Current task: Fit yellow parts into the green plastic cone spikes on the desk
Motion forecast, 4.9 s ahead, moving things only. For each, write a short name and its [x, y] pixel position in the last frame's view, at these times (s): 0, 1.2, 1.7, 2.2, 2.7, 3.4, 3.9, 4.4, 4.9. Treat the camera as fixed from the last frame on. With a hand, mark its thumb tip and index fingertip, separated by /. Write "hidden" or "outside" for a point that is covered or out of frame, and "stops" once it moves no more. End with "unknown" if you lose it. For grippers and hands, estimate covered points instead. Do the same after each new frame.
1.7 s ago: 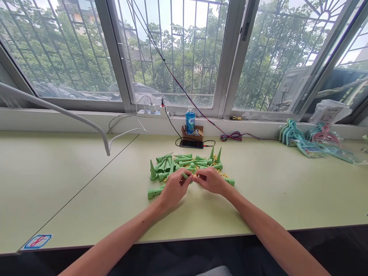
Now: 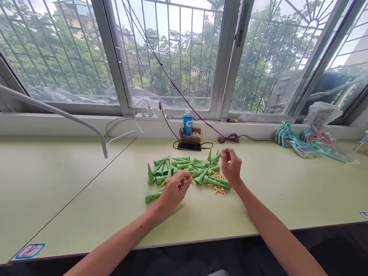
right hand: [223, 151]/[222, 157] [220, 155]/[222, 159] [223, 151]/[224, 155] [213, 162]/[210, 162] [214, 165]/[209, 164] stops

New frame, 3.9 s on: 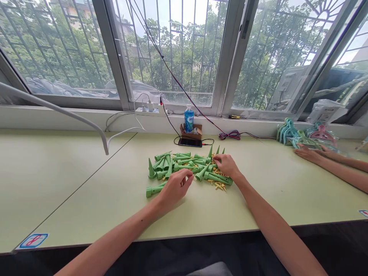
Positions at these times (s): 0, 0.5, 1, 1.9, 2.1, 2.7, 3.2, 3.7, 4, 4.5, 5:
right hand: [216, 160]/[212, 160] [215, 162]/[212, 161] [215, 162]/[211, 161] [214, 162]/[211, 163] [215, 163]/[211, 164] [214, 163]/[212, 164] [215, 163]/[212, 164] [214, 165]/[213, 164] [214, 163]/[213, 162] [215, 157]/[213, 157] [203, 161]/[202, 158]

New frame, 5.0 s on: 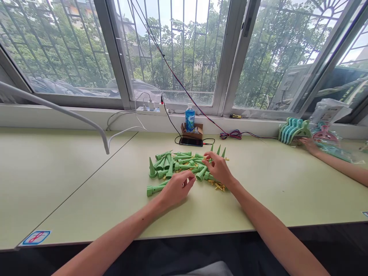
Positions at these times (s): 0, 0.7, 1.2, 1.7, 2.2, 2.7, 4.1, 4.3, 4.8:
green plastic cone spike: [156, 189] [156, 189] [156, 189] [167, 194] [180, 171] [179, 158] [198, 182] [200, 185] [205, 200]
left hand: [194, 179]/[194, 184] [194, 192]/[186, 198] [167, 180]/[164, 182] [163, 194]/[165, 198] [180, 175]/[182, 171] [186, 160]/[179, 166] [203, 190]/[199, 190] [204, 196]/[202, 192] [209, 207]/[198, 205]
right hand: [204, 160]/[203, 157] [188, 177]/[187, 178] [185, 185]/[183, 186] [185, 179]/[182, 180] [200, 161]/[197, 161] [190, 169]/[191, 173] [194, 165]/[193, 163] [195, 165]/[193, 165] [190, 173]/[190, 175]

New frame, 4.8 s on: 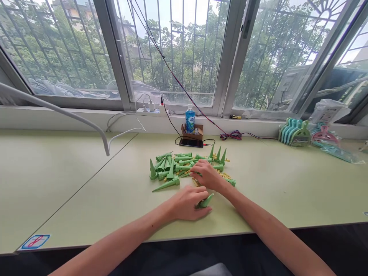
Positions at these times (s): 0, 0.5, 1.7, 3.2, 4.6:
green plastic cone spike: [206, 202] [206, 202] [178, 161] [178, 161] [185, 164]
small yellow plastic pin: hidden hidden hidden [191, 171] [192, 164]
left hand: [210, 208]/[199, 207] [209, 206]/[198, 206] [186, 161]/[187, 166] [183, 161]/[185, 161] [189, 164]/[192, 168]
right hand: [191, 174]/[191, 176] [192, 179]/[193, 179] [193, 181]/[195, 181] [193, 171]/[193, 174] [194, 166]/[192, 168]

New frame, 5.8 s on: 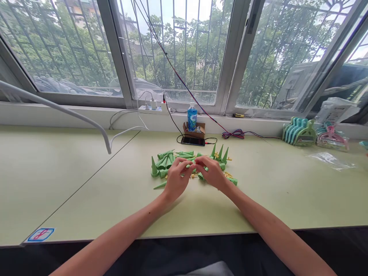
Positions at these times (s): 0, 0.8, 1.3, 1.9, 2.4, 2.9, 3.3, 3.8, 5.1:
green plastic cone spike: [190, 165] [189, 163] [189, 165] [191, 163] [196, 168] [192, 163] [191, 157] [191, 162] [192, 161]
left hand: [193, 166]/[195, 165] [191, 164]/[193, 162] [194, 167]/[196, 161] [190, 159]/[190, 158] [194, 165]/[191, 161] [194, 166]/[192, 161] [188, 158]/[190, 166] [188, 157]/[196, 175] [197, 167]/[197, 164]
right hand: [196, 165]/[195, 165] [195, 164]/[194, 163] [197, 163]/[195, 163] [200, 160]/[198, 161] [200, 161]/[197, 163] [199, 161]/[197, 163] [203, 158]/[200, 159] [200, 161]/[196, 163] [200, 162]/[197, 164]

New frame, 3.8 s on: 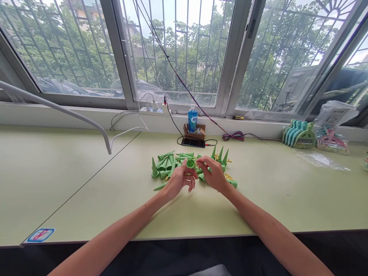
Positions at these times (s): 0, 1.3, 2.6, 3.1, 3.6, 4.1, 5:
left hand: [188, 158]/[196, 176] [197, 169]/[197, 166] [193, 162]/[198, 176] [200, 175]/[194, 172] [196, 170]/[195, 164] [191, 160]/[196, 177] [199, 173]/[196, 172]

